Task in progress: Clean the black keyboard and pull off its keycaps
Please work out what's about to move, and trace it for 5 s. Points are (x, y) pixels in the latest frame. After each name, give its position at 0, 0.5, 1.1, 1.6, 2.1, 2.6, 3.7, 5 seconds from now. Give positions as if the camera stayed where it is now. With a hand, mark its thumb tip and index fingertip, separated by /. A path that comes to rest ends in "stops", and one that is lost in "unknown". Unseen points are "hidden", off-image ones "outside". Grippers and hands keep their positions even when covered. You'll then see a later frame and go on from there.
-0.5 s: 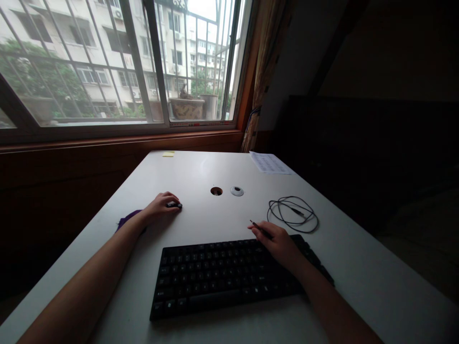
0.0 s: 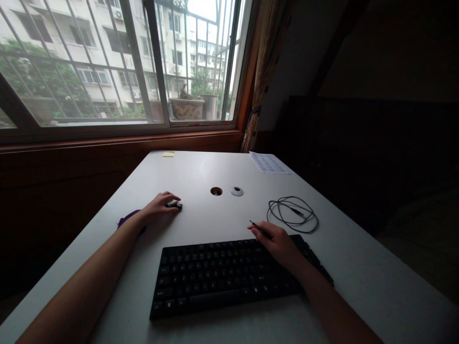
left hand: (179, 210)/(180, 202) (164, 210)/(165, 203) (165, 209)/(164, 207) (166, 209)/(168, 203) (180, 211)/(180, 204) stops

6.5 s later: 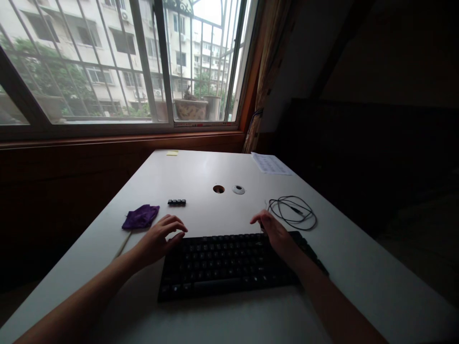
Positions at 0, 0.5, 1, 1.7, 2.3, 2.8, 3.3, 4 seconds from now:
wire keycap puller with black handle: (264, 223) (219, 217) (212, 228) (215, 224) (212, 233) (212, 235) (214, 230) (220, 219)
black keycap: hidden hidden (205, 239) (201, 234) (193, 242) (193, 241) (192, 241) (177, 225)
left hand: (183, 234)/(186, 235) (180, 240)/(181, 242) (179, 240)/(182, 242) (183, 235)/(188, 233) (190, 242)/(195, 232) (191, 244)/(192, 229) (188, 252)/(187, 244) (178, 228)/(176, 225)
right hand: (264, 216)/(254, 225) (207, 227)/(211, 228) (203, 238)/(205, 238) (205, 233)/(205, 232) (197, 246)/(196, 239) (198, 249)/(195, 241) (201, 242)/(200, 236) (208, 221)/(206, 222)

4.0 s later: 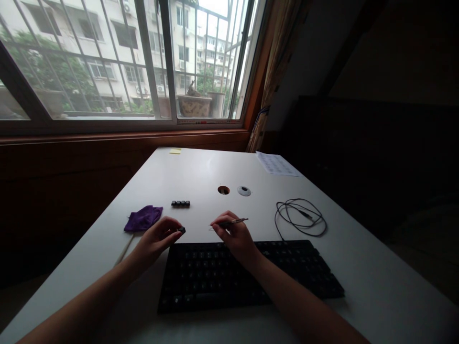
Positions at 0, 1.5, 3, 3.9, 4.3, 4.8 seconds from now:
wire keycap puller with black handle: (227, 225) (240, 214) (227, 232) (205, 200) (199, 197) (201, 197)
black keycap: (182, 230) (183, 229) (186, 236) (198, 205) (194, 204) (194, 202)
left hand: (183, 234)/(180, 229) (178, 232)/(180, 229) (183, 237)/(182, 238) stops
right hand: (215, 227)/(213, 228) (231, 212)/(225, 217) (217, 227)/(208, 223) (201, 208)/(200, 205) (197, 206)/(196, 202) (196, 206)/(196, 201)

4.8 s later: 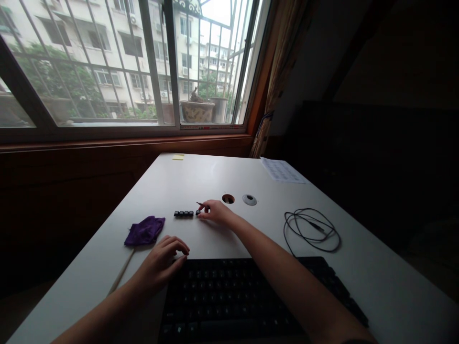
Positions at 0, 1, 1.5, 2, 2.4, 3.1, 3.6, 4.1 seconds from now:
wire keycap puller with black handle: (205, 206) (203, 207) (203, 208) (203, 207) (206, 205) (230, 243) (233, 244) (227, 248)
right hand: (199, 216)/(199, 211) (198, 216)/(197, 211) (198, 216)/(197, 212) (198, 216)/(197, 212) (198, 208)/(200, 211) (219, 244)/(225, 252) (220, 246)/(228, 256) (215, 254)/(222, 257)

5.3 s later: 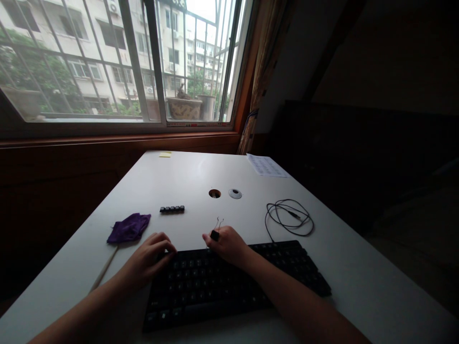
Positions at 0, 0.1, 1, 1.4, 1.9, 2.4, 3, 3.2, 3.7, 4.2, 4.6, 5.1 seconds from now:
wire keycap puller with black handle: (214, 235) (215, 235) (219, 229) (209, 240) (205, 252) (206, 256) (205, 262) (205, 263) (203, 264) (207, 258) (217, 248) (217, 248)
black keycap: (208, 251) (208, 251) (203, 243) (189, 250) (184, 258) (181, 259) (179, 263) (178, 263) (177, 262) (176, 252) (177, 249) (179, 251)
left hand: (173, 253)/(175, 257) (173, 254)/(176, 258) (174, 256)/(178, 253) (173, 253)/(178, 246) (179, 260)/(183, 248) (179, 261)/(182, 249) (180, 266)/(176, 261) (177, 266)/(172, 264) (179, 265)/(168, 263) (173, 252)/(163, 257) (173, 249)/(168, 251) (174, 251)/(176, 253)
right hand: (204, 237)/(219, 249) (204, 238)/(219, 249) (206, 230)/(217, 245) (195, 247)/(202, 257) (191, 264)/(194, 262) (194, 267)/(192, 264) (194, 273)/(193, 270) (193, 271)/(194, 269) (194, 273)/(187, 265) (199, 262)/(194, 256) (206, 242)/(207, 247) (211, 240)/(202, 238)

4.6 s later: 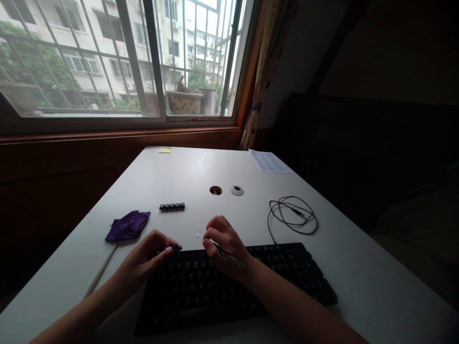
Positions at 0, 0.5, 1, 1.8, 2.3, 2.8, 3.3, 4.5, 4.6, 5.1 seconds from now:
wire keycap puller with black handle: (218, 248) (218, 248) (209, 264) (216, 243) (205, 205) (197, 202) stops
black keycap: (176, 248) (178, 251) (184, 258) (195, 237) (199, 208) (192, 206) (190, 206) stops
left hand: (172, 248)/(167, 251) (174, 251)/(176, 252) (177, 259)/(177, 260) (175, 255)/(177, 256) (170, 255)/(170, 259) stops
right hand: (206, 242)/(208, 247) (211, 240)/(202, 238) (190, 267)/(186, 253) (201, 242)/(197, 236) (203, 209)/(202, 207) (194, 207)/(194, 205) (191, 208)/(190, 204) (188, 208)/(187, 203) (188, 208)/(187, 204) (187, 206)/(188, 199)

